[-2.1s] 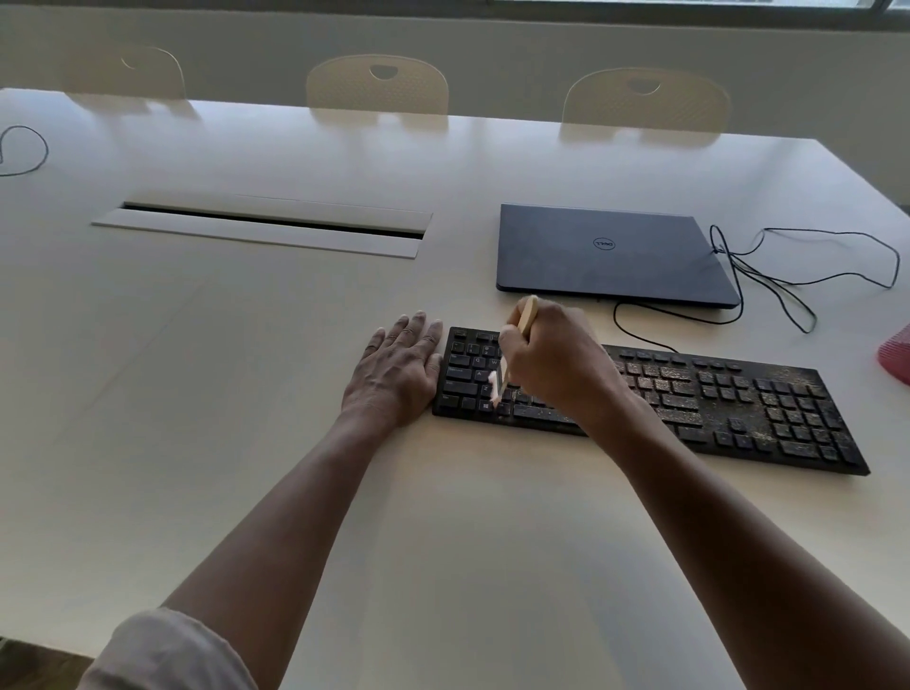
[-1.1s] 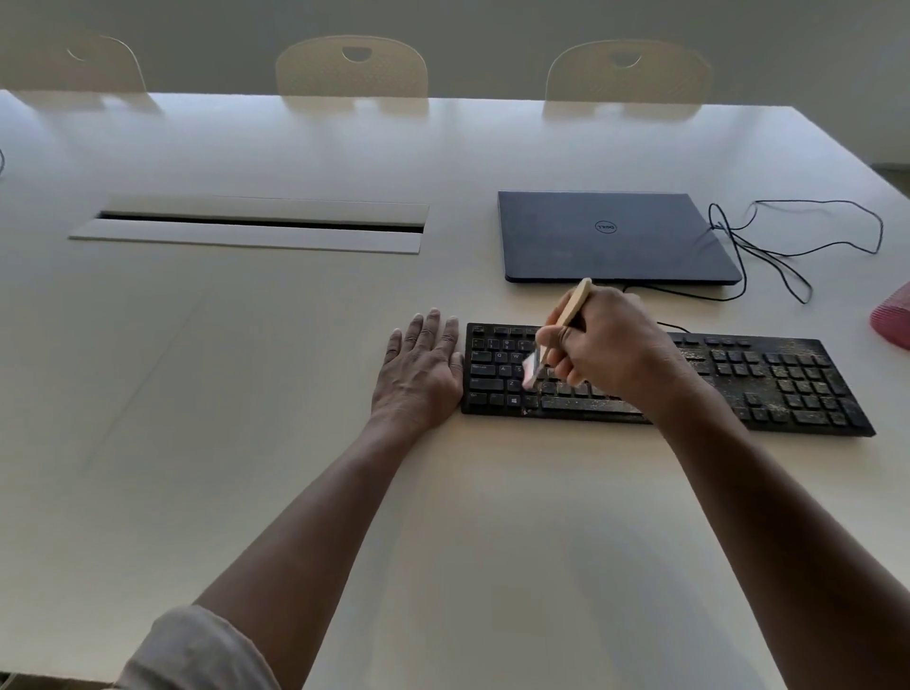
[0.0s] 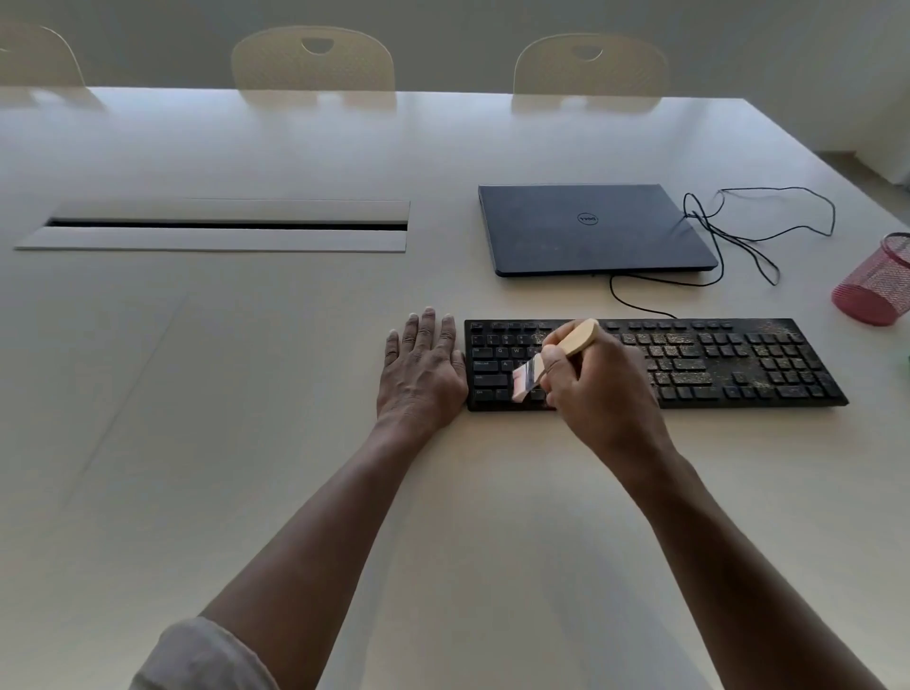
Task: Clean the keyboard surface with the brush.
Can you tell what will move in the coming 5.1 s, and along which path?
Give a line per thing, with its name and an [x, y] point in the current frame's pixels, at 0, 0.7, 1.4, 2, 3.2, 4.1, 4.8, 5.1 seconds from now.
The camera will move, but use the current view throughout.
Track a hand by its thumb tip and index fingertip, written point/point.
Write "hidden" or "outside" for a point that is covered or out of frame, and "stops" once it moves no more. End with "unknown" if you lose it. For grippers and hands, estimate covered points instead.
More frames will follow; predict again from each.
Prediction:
small wooden paintbrush with pink bristles: [552, 359] [555, 281] [569, 271] [569, 272] [557, 318] [562, 308] [549, 335] [538, 320]
right hand: [547, 342]/[544, 346] [559, 254]/[552, 274] [576, 246]/[567, 267] [569, 247]/[566, 268] [555, 289]/[554, 307] [562, 277]/[558, 289] [537, 318]/[560, 324] [529, 310]/[543, 319]

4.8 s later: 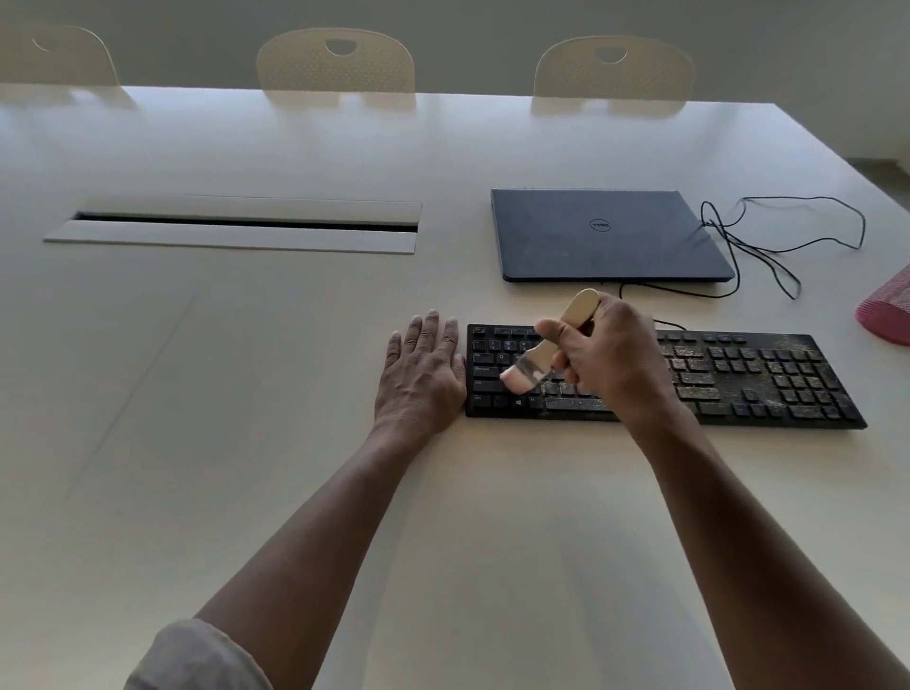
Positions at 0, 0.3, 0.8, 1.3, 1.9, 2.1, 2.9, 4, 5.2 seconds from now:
small wooden paintbrush with pink bristles: [549, 343] [538, 328] [512, 351] [527, 340] [535, 300] [508, 298] [539, 318] [590, 352] [566, 363]
right hand: [537, 325]/[561, 332] [528, 317]/[542, 327] [510, 325]/[531, 346] [535, 305]/[548, 329] [528, 267]/[540, 301] [509, 279]/[523, 316] [545, 299]/[537, 318] [584, 332]/[583, 349] [556, 344]/[558, 365]

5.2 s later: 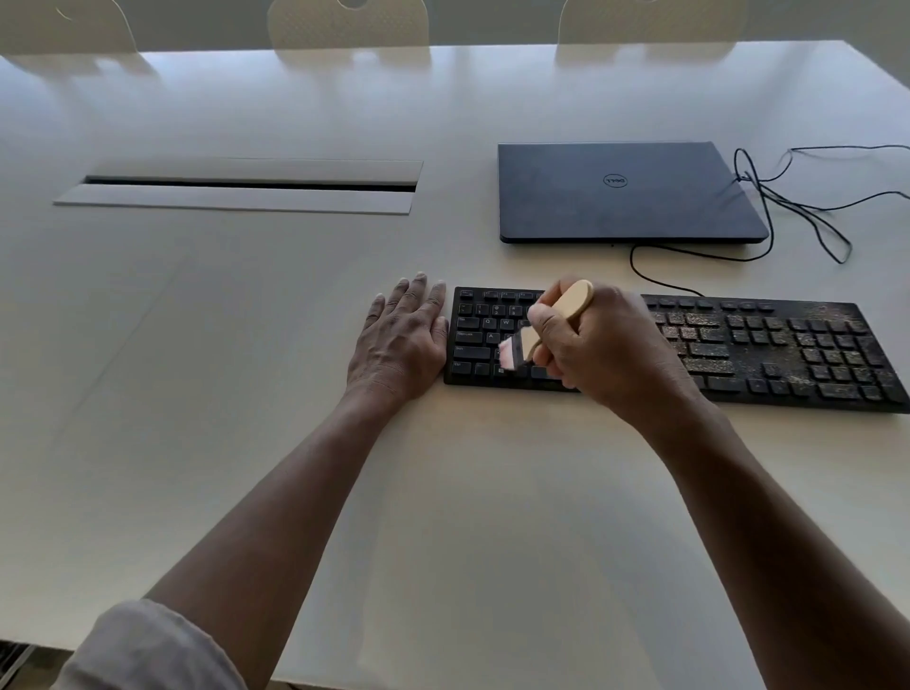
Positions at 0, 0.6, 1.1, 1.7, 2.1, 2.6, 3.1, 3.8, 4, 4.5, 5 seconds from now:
small wooden paintbrush with pink bristles: [545, 326] [553, 325] [569, 277] [549, 265] [558, 254] [589, 250] [599, 239] [627, 255] [619, 264] [611, 256] [591, 255]
right hand: [535, 303]/[536, 328] [546, 298]/[544, 323] [554, 265]/[564, 272] [528, 260]/[547, 262] [536, 250]/[558, 252] [584, 235]/[591, 243] [594, 222]/[598, 223] [619, 235]/[615, 244] [615, 244]/[611, 254] [603, 233]/[600, 244] [588, 236]/[590, 240]

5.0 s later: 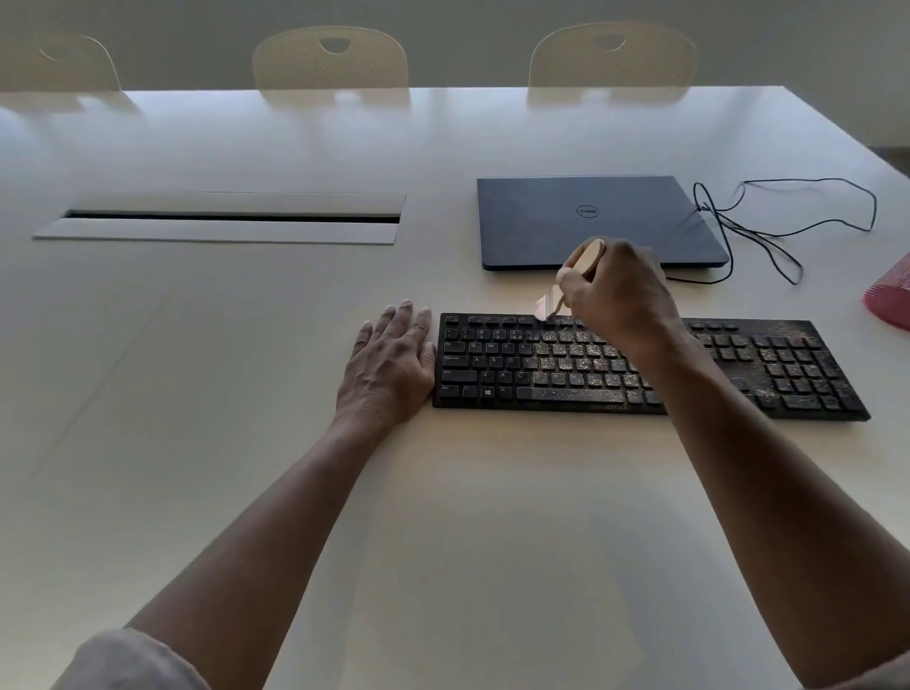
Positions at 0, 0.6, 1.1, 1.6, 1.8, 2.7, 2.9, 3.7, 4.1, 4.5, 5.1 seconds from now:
small wooden paintbrush with pink bristles: [569, 280] [570, 299] [562, 298] [548, 327] [578, 327] [536, 323] [518, 324] [518, 324] [504, 344] [491, 345] [497, 365]
right hand: [565, 263]/[567, 266] [562, 279]/[564, 281] [553, 287]/[555, 292] [544, 307]/[541, 318] [574, 306]/[571, 317] [532, 309]/[530, 307] [510, 322]/[517, 321] [512, 307]/[527, 321] [496, 322]/[515, 341] [478, 326]/[494, 348] [502, 336]/[500, 351]

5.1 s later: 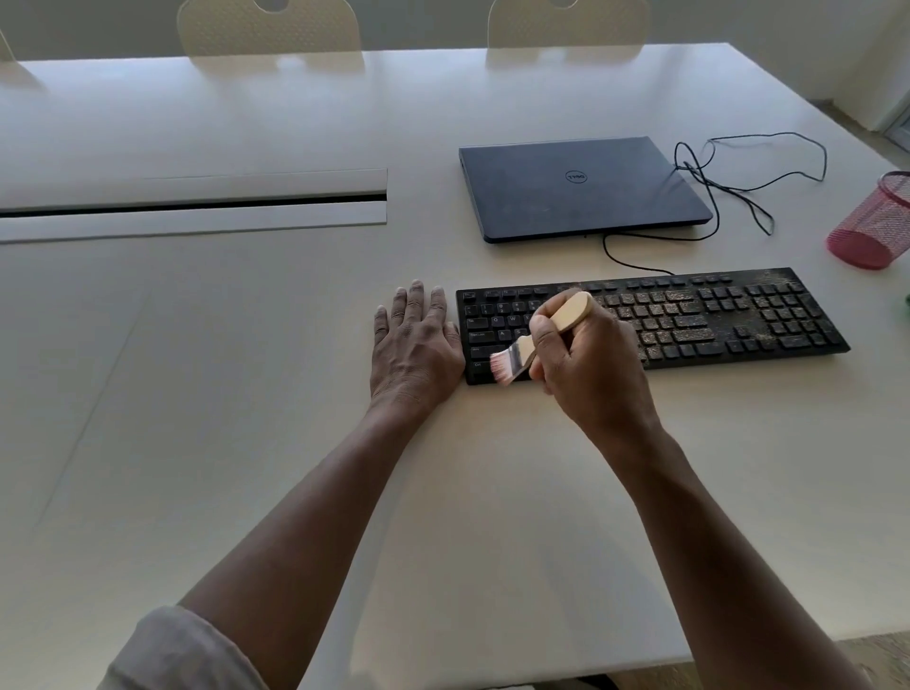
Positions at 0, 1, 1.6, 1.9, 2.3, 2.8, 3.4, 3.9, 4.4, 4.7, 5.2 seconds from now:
small wooden paintbrush with pink bristles: [540, 337] [595, 299] [603, 310] [607, 262] [598, 249] [590, 249] [607, 240] [604, 233] [603, 242] [600, 229] [602, 239]
right hand: [544, 308]/[541, 323] [587, 273]/[583, 283] [604, 279]/[601, 288] [600, 247]/[600, 250] [597, 233]/[592, 238] [589, 233]/[585, 240] [603, 214]/[598, 225] [605, 208]/[599, 216] [611, 216]/[607, 229] [606, 206]/[601, 232] [613, 218]/[609, 247]

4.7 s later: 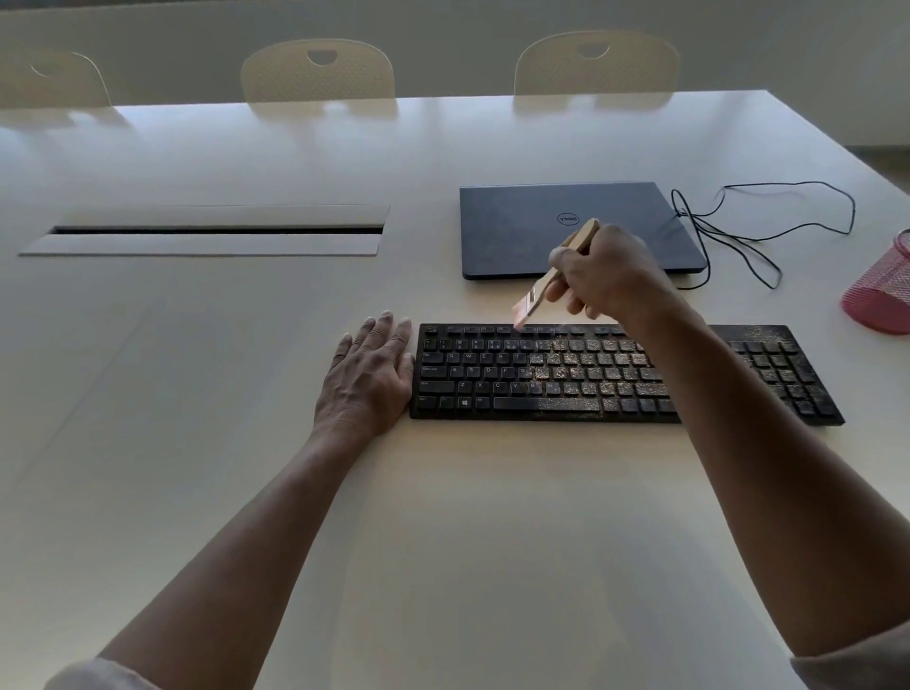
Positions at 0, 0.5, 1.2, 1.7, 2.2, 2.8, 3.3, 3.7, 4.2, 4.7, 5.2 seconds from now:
small wooden paintbrush with pink bristles: [555, 273] [558, 283] [577, 277] [552, 292] [526, 309] [533, 316] [538, 329] [547, 342] [550, 337] [536, 333] [547, 366]
right hand: [559, 250]/[556, 276] [568, 262]/[565, 291] [580, 251]/[583, 266] [550, 273]/[541, 278] [510, 302]/[520, 297] [524, 305]/[527, 303] [533, 309]/[534, 312] [532, 321]/[546, 325] [535, 317]/[543, 322] [522, 317]/[532, 320] [543, 344]/[545, 354]

